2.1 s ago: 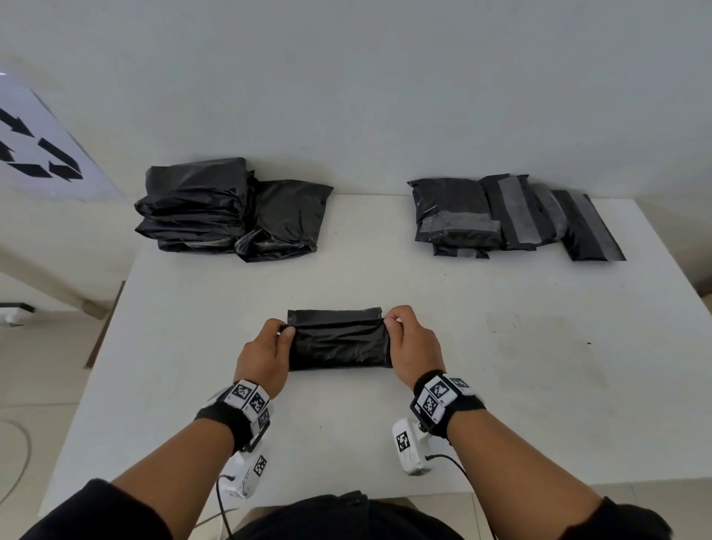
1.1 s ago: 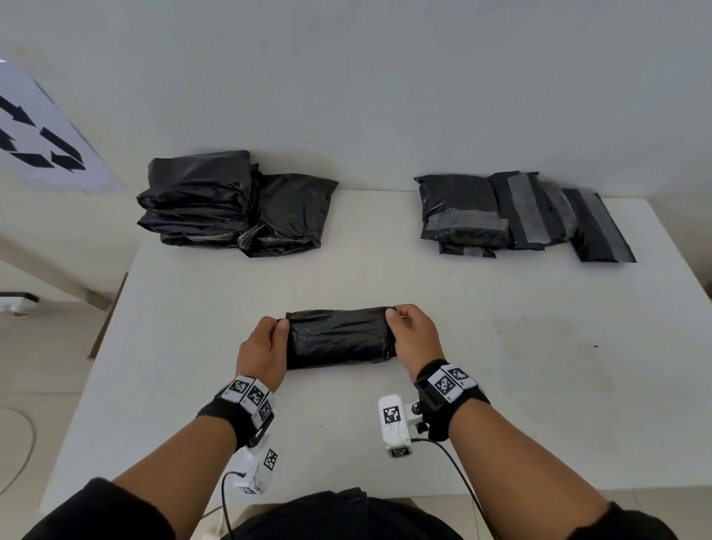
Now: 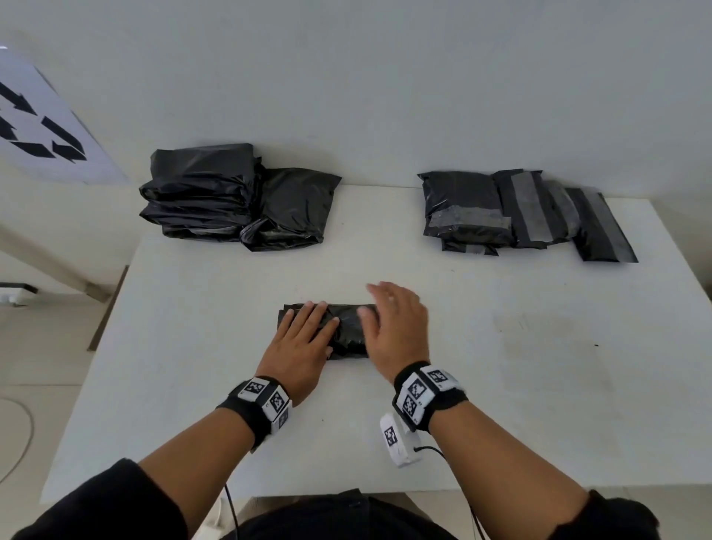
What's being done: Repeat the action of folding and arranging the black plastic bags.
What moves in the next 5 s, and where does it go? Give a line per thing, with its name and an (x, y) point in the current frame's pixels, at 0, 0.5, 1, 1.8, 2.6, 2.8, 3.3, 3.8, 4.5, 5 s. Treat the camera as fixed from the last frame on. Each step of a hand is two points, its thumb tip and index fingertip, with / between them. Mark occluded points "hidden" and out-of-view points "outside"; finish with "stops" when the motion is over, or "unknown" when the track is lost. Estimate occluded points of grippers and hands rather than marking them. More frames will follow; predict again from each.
clear tape strip: hidden hidden hidden hidden hidden hidden (549, 318) (519, 297) (380, 284) (343, 313)
left hand: (326, 348)/(332, 323) (323, 351)/(294, 307) (318, 350)/(276, 300) (456, 348)/(460, 332) (501, 347)/(481, 302) (504, 347)/(481, 300) (490, 340)/(481, 302) (485, 325)/(491, 287) (338, 283)/(331, 272) (306, 304)/(297, 291)
right hand: (365, 306)/(371, 286) (346, 338)/(372, 300) (352, 334)/(383, 302) (512, 355)/(506, 356) (568, 328)/(583, 325) (572, 325)/(572, 327) (550, 314)/(554, 320) (537, 281)/(536, 289) (428, 276)/(430, 286) (387, 303)/(385, 306)

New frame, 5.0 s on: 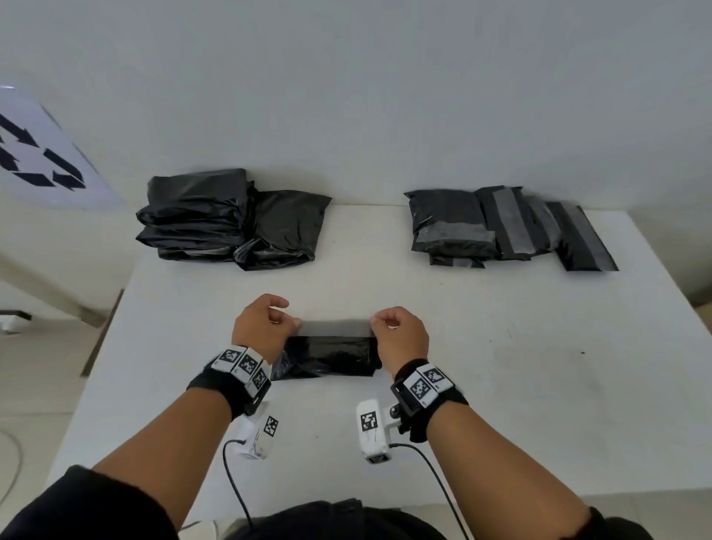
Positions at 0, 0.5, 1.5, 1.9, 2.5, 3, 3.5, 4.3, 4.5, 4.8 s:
clear tape strip: (334, 327) (331, 330) (326, 334) (328, 334) (330, 333) (323, 337) (315, 337) (338, 337) stops
left hand: (298, 319)/(289, 308) (299, 321)/(285, 312) (285, 330)/(284, 336) (282, 317)/(266, 311) (320, 365)/(328, 331) (317, 364)/(303, 326) (326, 378)/(301, 329) (327, 362)/(325, 326) (325, 364)/(324, 327) (331, 368)/(322, 325)
right hand: (377, 317)/(375, 319) (368, 319)/(376, 315) (366, 332)/(366, 343) (379, 322)/(379, 322) (339, 358)/(344, 326) (335, 358)/(343, 327) (317, 366)/(327, 328) (360, 324)/(360, 331) (373, 323)/(366, 328) (372, 325)/(375, 316)

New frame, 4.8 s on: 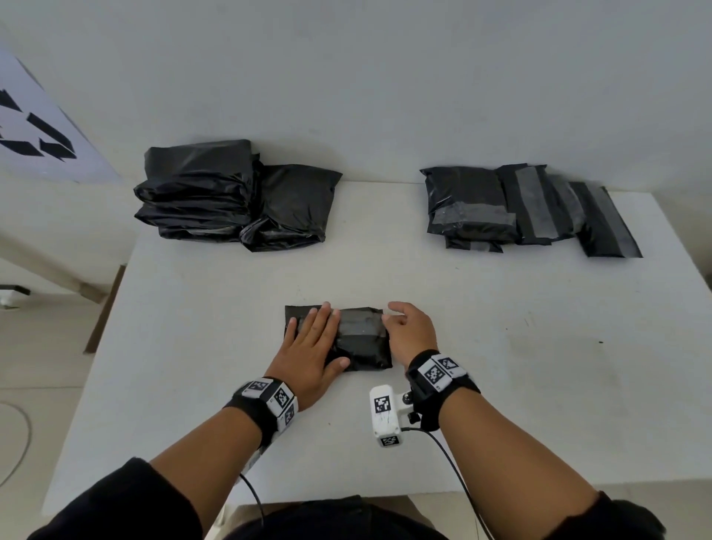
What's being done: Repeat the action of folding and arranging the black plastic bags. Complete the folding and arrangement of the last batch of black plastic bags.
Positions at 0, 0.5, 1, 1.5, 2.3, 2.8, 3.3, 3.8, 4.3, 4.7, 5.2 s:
small folded black plastic bag: (345, 338) (332, 341) (344, 345) (340, 341) (347, 303) (470, 207) (518, 177) (515, 181) (516, 190) stops
clear tape strip: (353, 323) (332, 325) (345, 329) (342, 325) (361, 293) (477, 204) (530, 176) (531, 180) (536, 197) stops
wide black plastic bag: (294, 206) (294, 206) (294, 206) (294, 206) (294, 206) (294, 206) (294, 206) (294, 206) (294, 206) (300, 201) (315, 242)
left hand: (345, 357)/(335, 311) (295, 314)/(272, 291) (323, 326)/(315, 330) (303, 321)/(276, 286) (287, 308)/(284, 292) (351, 281)/(352, 266) (415, 274)/(412, 253) (419, 281)/(408, 255) (328, 280)/(329, 270) (270, 233)/(286, 203) (288, 295)/(307, 284)
right hand: (387, 311)/(389, 302) (353, 330)/(368, 300) (367, 329)/(378, 301) (383, 323)/(383, 317) (354, 337)/(367, 321) (455, 235)/(473, 228) (506, 190)/(523, 190) (497, 209)/(521, 188) (359, 273)/(362, 252) (319, 304)/(325, 275) (358, 297)/(355, 282)

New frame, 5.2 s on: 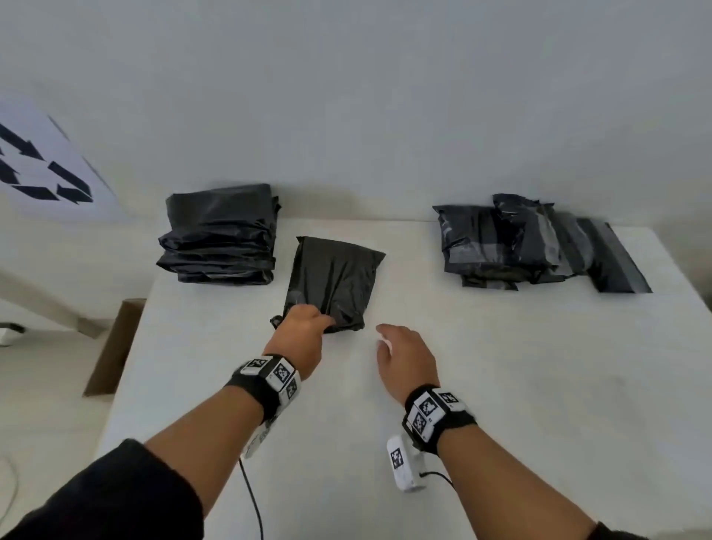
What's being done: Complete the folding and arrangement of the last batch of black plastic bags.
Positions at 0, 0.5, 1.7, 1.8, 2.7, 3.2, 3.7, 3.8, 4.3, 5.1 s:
wide black plastic bag: (333, 284) (356, 339) (359, 342) (361, 344) (355, 354) stops
left hand: (309, 341)/(329, 330) (294, 373)/(310, 374) (307, 371)/(305, 370) (310, 369)/(307, 368) (326, 368)/(319, 366) (333, 317)/(306, 310) (314, 310)/(314, 314) (290, 306)/(292, 319) (302, 321)/(278, 310) (294, 404)/(292, 370)
right hand: (381, 343)/(377, 327) (381, 393)/(368, 365) (391, 388)/(410, 342) (390, 386)/(418, 346) (380, 370)/(384, 331) (377, 346)/(392, 312) (378, 349)/(388, 305) (379, 348)/(390, 304) (365, 362)/(368, 334) (379, 387)/(370, 355)

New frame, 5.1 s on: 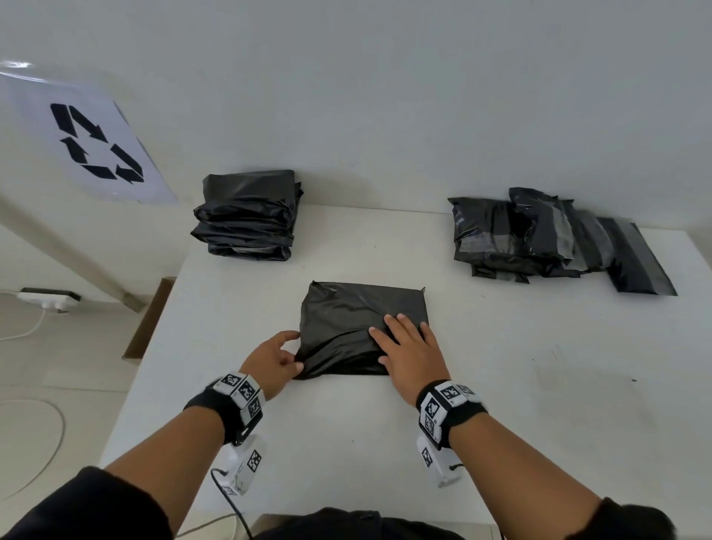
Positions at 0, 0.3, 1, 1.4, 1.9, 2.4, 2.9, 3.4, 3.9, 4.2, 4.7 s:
wide black plastic bag: (358, 328) (355, 334) (370, 326) (359, 317) (368, 326) (366, 325) (357, 313) (358, 318) (364, 323) stops
left hand: (301, 366)/(301, 337) (309, 357)/(297, 341) (326, 305)/(327, 282) (333, 323)/(323, 315) (352, 345)/(358, 313) (350, 356)/(309, 313) (326, 363)/(307, 328) (315, 360)/(306, 349) (316, 379)/(336, 364) (323, 373)/(336, 362) (322, 387)/(325, 377)
right hand: (381, 359)/(374, 329) (390, 343)/(405, 317) (391, 329)/(411, 342) (374, 316)/(391, 289) (416, 368)/(419, 363) (422, 367)/(428, 361) (375, 360)/(360, 337) (399, 333)/(405, 312) (410, 367)/(421, 364) (426, 371)/(425, 375) (416, 381)/(410, 370)

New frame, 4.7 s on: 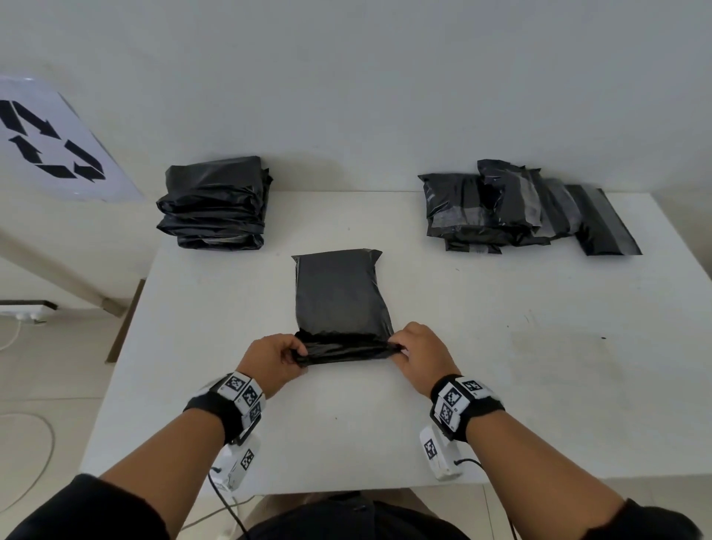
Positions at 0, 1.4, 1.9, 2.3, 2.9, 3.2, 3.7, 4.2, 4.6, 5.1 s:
wide black plastic bag: (342, 304) (350, 304) (347, 301) (347, 300) (411, 301) (452, 298) (466, 291) (462, 290) (443, 283) (413, 285)
clear tape strip: hidden hidden hidden hidden hidden hidden hidden hidden (601, 322) (578, 301)
left hand: (302, 369)/(304, 359) (338, 345)/(330, 326) (333, 331)/(331, 323) (351, 332)/(335, 323) (410, 334)/(394, 324) (446, 332)/(430, 322) (459, 327)/(446, 315) (453, 324)/(442, 314) (438, 318)/(424, 310) (406, 320)/(396, 310)
right hand: (395, 355)/(388, 346) (390, 326)/(405, 343) (387, 325)/(399, 323) (365, 327)/(385, 310) (505, 346)/(502, 355) (580, 356)/(581, 355) (595, 348)/(608, 350) (611, 342)/(601, 344) (605, 321)/(603, 324) (607, 296)/(606, 298)

